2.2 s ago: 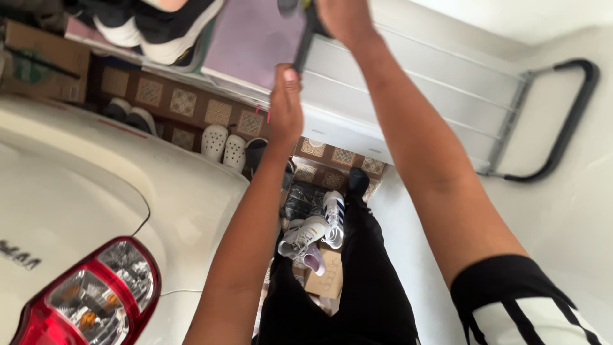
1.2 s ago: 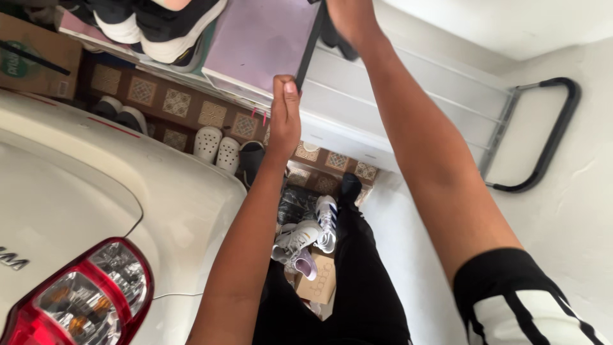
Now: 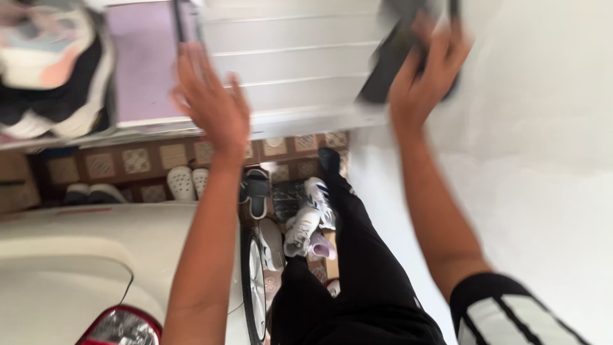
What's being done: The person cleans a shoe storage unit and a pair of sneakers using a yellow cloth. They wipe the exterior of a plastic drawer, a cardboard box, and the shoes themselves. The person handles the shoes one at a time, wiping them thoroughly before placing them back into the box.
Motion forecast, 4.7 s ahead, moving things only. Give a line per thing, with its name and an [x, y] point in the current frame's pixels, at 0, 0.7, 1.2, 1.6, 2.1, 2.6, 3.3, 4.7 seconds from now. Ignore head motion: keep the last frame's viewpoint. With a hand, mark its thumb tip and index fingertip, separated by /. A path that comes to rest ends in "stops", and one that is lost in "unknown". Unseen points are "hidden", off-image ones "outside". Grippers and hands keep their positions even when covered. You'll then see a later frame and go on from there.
yellow and grey cloth: [397, 58] [441, 35] [423, 95] [411, 17] [397, 52] [403, 49] [417, 105] [239, 79]
left hand: [241, 77]/[209, 51] [339, 80]/[331, 49] [341, 81]/[334, 50] [340, 79]/[332, 48] [341, 80]/[333, 49] [340, 81]/[332, 50] [419, 107]/[406, 106] [201, 97]/[180, 72]
right hand: [404, 59]/[413, 34] [438, 54]/[442, 18] [434, 108]/[436, 85] [420, 13]/outside [392, 35]/[399, 14] [387, 56]/[396, 33] [400, 135]/[416, 116] [249, 113]/[240, 96]

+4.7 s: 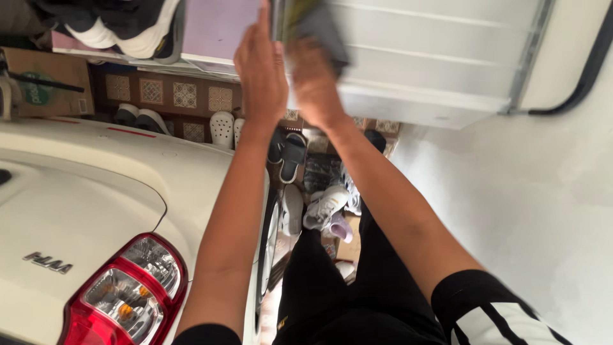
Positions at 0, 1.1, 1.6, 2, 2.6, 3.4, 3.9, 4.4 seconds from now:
yellow and grey cloth: [314, 34] outside outside [342, 20] [345, 62] [428, 79] [396, 145] [343, 113]
left hand: [276, 45]/[262, 11] [277, 44]/[262, 9] [274, 45]/[261, 11] [282, 44]/[270, 11] [279, 47]/[271, 20] [277, 50]/[263, 37] [296, 113]/[297, 108] [292, 129]/[306, 114]
right hand: [314, 74]/[310, 53] [342, 0]/outside [332, 1]/outside unknown

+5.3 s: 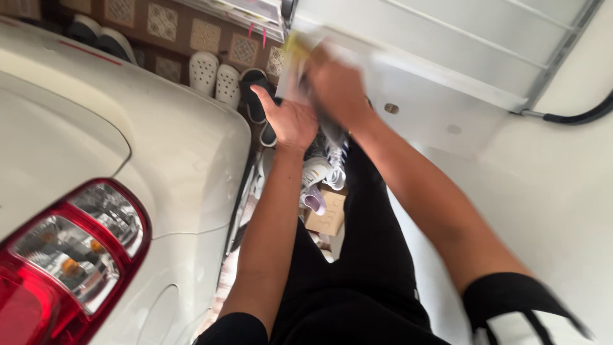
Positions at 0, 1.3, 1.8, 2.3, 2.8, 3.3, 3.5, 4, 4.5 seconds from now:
yellow and grey cloth: [311, 72] [412, 220] [404, 279] [384, 263] [347, 225] [380, 171] [359, 203] [315, 259] [321, 262]
translucent plastic storage door flap: [393, 103] [393, 104] [377, 109] [362, 114] [377, 102] [396, 115] hidden hidden hidden
white sneaker with orange mark: [315, 172] [315, 172] [315, 172] [315, 172] [315, 172] [315, 172] [315, 172] [305, 179] [302, 171]
left hand: [253, 86]/[302, 58] [324, 84]/[336, 71] unknown
right hand: [300, 103]/[281, 93] [431, 212]/[436, 205] [412, 278]/[412, 269] [390, 266]/[388, 257] [366, 213]/[364, 209] [395, 171]/[395, 171] [376, 211]/[368, 214] [312, 264]/[319, 264] [317, 269]/[326, 266]

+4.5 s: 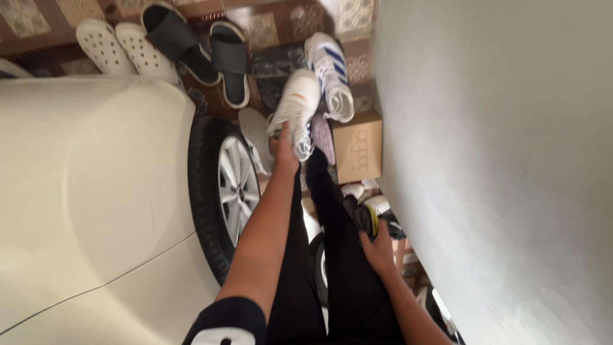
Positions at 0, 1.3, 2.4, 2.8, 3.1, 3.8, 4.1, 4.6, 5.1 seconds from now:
yellow and grey cloth: [364, 218] [327, 133] [360, 137] [363, 149] [363, 152] [372, 224] [341, 296] hidden hidden
brown cardboard shoe box: [358, 148] [358, 148] [358, 149] [360, 158] [361, 161] [359, 167] [341, 164] outside hidden
white sneaker with orange mark: [295, 110] [277, 63] [277, 63] [277, 63] [277, 63] [277, 63] [277, 63] hidden hidden
white sneaker with blue stripes: hidden [302, 116] [363, 84] stops
left hand: [287, 122]/[284, 122] [311, 132]/[310, 134] [326, 149]/[319, 142] [325, 152]/[317, 145] [326, 145]/[318, 137] [331, 203]/[314, 155] [304, 189]/[320, 174] [133, 186]/[199, 136] [183, 322]/[292, 235]
right hand: [362, 231]/[373, 221] [335, 144]/[334, 126] [365, 142]/[365, 123] [364, 151]/[359, 127] [364, 146]/[359, 134] [372, 229]/[385, 217] [347, 298]/[367, 272] unknown

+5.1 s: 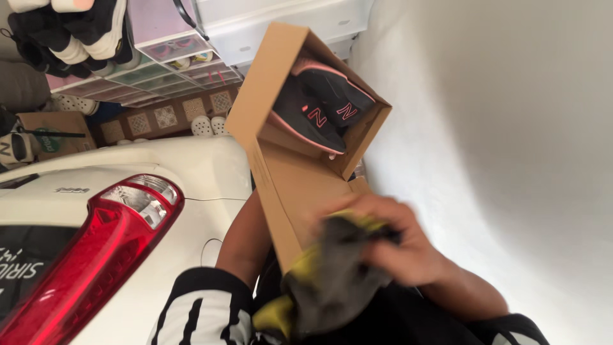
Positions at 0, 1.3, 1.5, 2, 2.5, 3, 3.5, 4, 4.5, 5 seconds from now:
yellow and grey cloth: [328, 273] [441, 140] [350, 172] [311, 103] [341, 139] [318, 111] [320, 137] [321, 145] [320, 125] [356, 115]
brown cardboard shoe box: [306, 115] [270, 127] [272, 117] [320, 181] [314, 191] [292, 174] [294, 148] [274, 140] [288, 143] [262, 136]
left hand: [276, 131]/[299, 123] [248, 150]/[258, 131] [253, 145]/[236, 127] [304, 180]/[262, 139] [310, 208]/[272, 156] [282, 178]/[243, 146] [278, 162]/[242, 135] [248, 149]/[262, 127] [248, 149]/[268, 131] [228, 158]/[249, 130]
right hand: [363, 249]/[338, 229] [463, 124]/[464, 129] [332, 202]/[338, 186] [286, 119]/[287, 112] [320, 127]/[314, 120] [301, 151]/[292, 132] [294, 177]/[296, 138] [338, 173]/[329, 136] [346, 131]/[336, 106] [372, 136]/[363, 121]

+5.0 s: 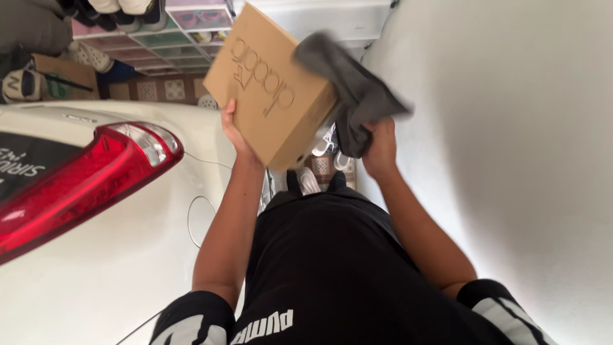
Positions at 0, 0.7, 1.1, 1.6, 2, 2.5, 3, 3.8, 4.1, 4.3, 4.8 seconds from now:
yellow and grey cloth: [356, 91] [303, 100] [352, 120] [359, 107] [355, 64] [283, 36] [370, 66] [357, 71] [340, 0] [334, 2] outside
brown cardboard shoe box: [271, 86] [308, 102] [282, 108] [316, 62] [294, 59] [327, 45] outside outside outside outside outside
left hand: [236, 103]/[259, 84] [280, 117]/[249, 110] [254, 110]/[249, 96] [293, 113]/[265, 96] [289, 98]/[241, 64] [306, 93]/[264, 49] [280, 16]/[276, 18] outside outside outside outside
right hand: [368, 111]/[362, 99] [311, 137]/[311, 122] [336, 127]/[333, 122] [347, 96]/[336, 95] [317, 83]/[328, 73] [292, 56]/[295, 50] [372, 69]/[376, 63] [365, 42]/[370, 53] outside outside outside

